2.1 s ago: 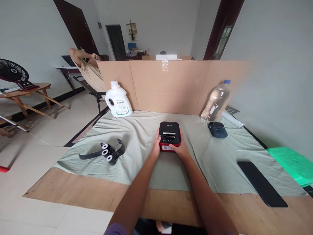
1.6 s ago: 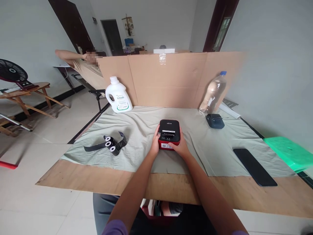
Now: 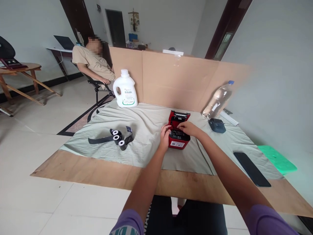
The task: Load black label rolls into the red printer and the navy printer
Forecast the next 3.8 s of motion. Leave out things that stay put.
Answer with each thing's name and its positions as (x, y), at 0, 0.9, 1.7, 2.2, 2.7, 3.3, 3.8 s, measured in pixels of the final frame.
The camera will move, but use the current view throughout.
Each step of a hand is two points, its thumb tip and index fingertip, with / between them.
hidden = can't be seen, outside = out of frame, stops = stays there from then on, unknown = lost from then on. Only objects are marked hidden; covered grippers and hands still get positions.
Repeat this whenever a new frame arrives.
nearly empty black label roll: (165, 127) (140, 131) (139, 135) stops
black label roll: (123, 144) (123, 144) (133, 135) (178, 122) (178, 130) (181, 132) hidden
left hand: (169, 129)/(171, 127) (169, 128)/(171, 126) (169, 127)/(172, 127) (173, 129)/(173, 124) (175, 135)/(179, 134) (176, 138)/(181, 136) (178, 141)/(183, 138)
right hand: (179, 128)/(177, 129) (143, 133)/(140, 129) (129, 138)/(129, 135) (180, 120)/(179, 123) (180, 126)/(178, 126) (184, 121)/(183, 123) (187, 128)/(185, 122)

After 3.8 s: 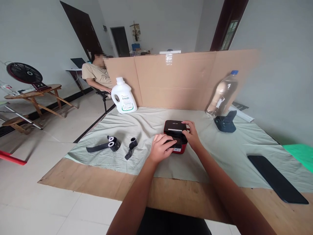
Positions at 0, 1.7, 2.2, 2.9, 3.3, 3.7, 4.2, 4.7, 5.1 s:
red label printer with black lid: (176, 136) (127, 114) stops
small navy printer: (225, 124) (225, 124) (225, 124) (226, 123) (200, 126) (172, 132) stops
left hand: (172, 145)/(177, 142) (119, 113)/(119, 114) (119, 111)/(120, 111) (183, 159)/(186, 148) (184, 162)/(186, 151) (183, 165)/(187, 155) (165, 140)/(169, 139) (167, 131)/(166, 132) (168, 132)/(165, 133)
right hand: (183, 130)/(182, 124) (125, 121)/(132, 107) (132, 120)/(137, 113) (222, 128)/(234, 127) (195, 130)/(207, 130) (168, 137)/(179, 134) (170, 139)/(181, 129) stops

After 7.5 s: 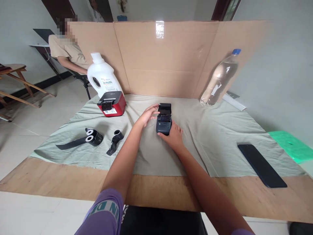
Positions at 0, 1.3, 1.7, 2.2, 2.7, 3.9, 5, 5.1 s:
black label roll: (92, 140) (92, 140) (92, 140) (92, 140) (90, 141) (150, 118) (149, 121) (150, 121)
black label roll: (164, 118) (164, 114) (110, 117) (98, 138) (103, 141) stops
left hand: (157, 108)/(160, 105) (164, 118)/(162, 115) (115, 119)/(111, 118) (106, 139)/(99, 136) (101, 149)/(94, 144) (153, 122)/(145, 114) (154, 124)/(151, 121) (153, 124)/(151, 121)
right hand: (159, 133)/(171, 120) (159, 132)/(171, 120) (159, 132)/(171, 120) (160, 132)/(171, 120) (159, 132)/(170, 120) (168, 120)/(166, 114) (154, 116)/(154, 119) (154, 116)/(155, 120)

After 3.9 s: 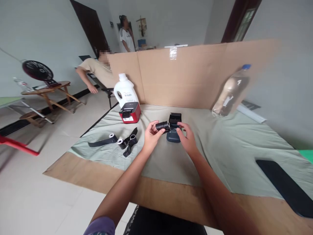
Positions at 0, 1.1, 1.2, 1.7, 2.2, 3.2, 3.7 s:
black label roll: (162, 126) (162, 129) (162, 129) (161, 130) (159, 129) (174, 130) hidden
left hand: (165, 129)/(159, 122) (165, 132)/(163, 128) (165, 132)/(163, 129) (162, 130)/(160, 131) (159, 129)/(158, 132) (176, 144)/(176, 136) (176, 145)/(178, 143)
right hand: (178, 128)/(177, 123) (166, 124)/(166, 127) (166, 124)/(166, 128) (164, 128)/(165, 131) (162, 127)/(162, 129) (178, 125)/(178, 121) (177, 127)/(175, 124)

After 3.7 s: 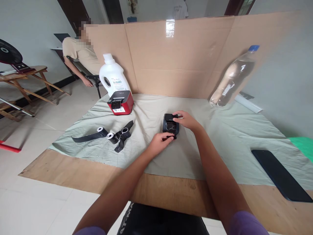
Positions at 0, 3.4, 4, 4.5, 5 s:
red label printer with black lid: (121, 102) (143, 99) (170, 120) stops
small navy printer: (171, 125) (225, 116) stops
left hand: (173, 138)/(175, 136) (131, 103)/(134, 98) (159, 122)/(159, 114) (160, 125)/(161, 121) (160, 125)/(161, 121)
right hand: (174, 119)/(172, 116) (143, 112)/(156, 94) (172, 131)/(183, 117) (173, 131)/(182, 117) (173, 130)/(184, 115)

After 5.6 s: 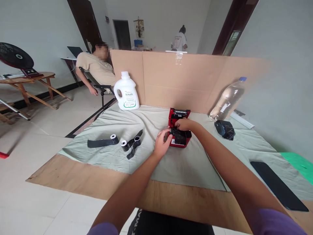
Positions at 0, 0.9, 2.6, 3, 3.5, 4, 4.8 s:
black label roll: (178, 128) (122, 123) (126, 133) stops
black label roll: (125, 146) (125, 146) (137, 115) (173, 120) (163, 130) (175, 124) (178, 128)
left hand: (170, 135)/(171, 130) (171, 136)/(171, 130) (170, 136)/(171, 131) (170, 137)/(167, 128) (168, 131)/(160, 125) (168, 136)/(168, 127) (174, 139)/(179, 135)
right hand: (179, 129)/(176, 130) (124, 124)/(118, 120) (140, 118)/(143, 115) (176, 120)/(174, 118) (165, 130)/(164, 128) (176, 127)/(173, 126) (180, 128)/(176, 126)

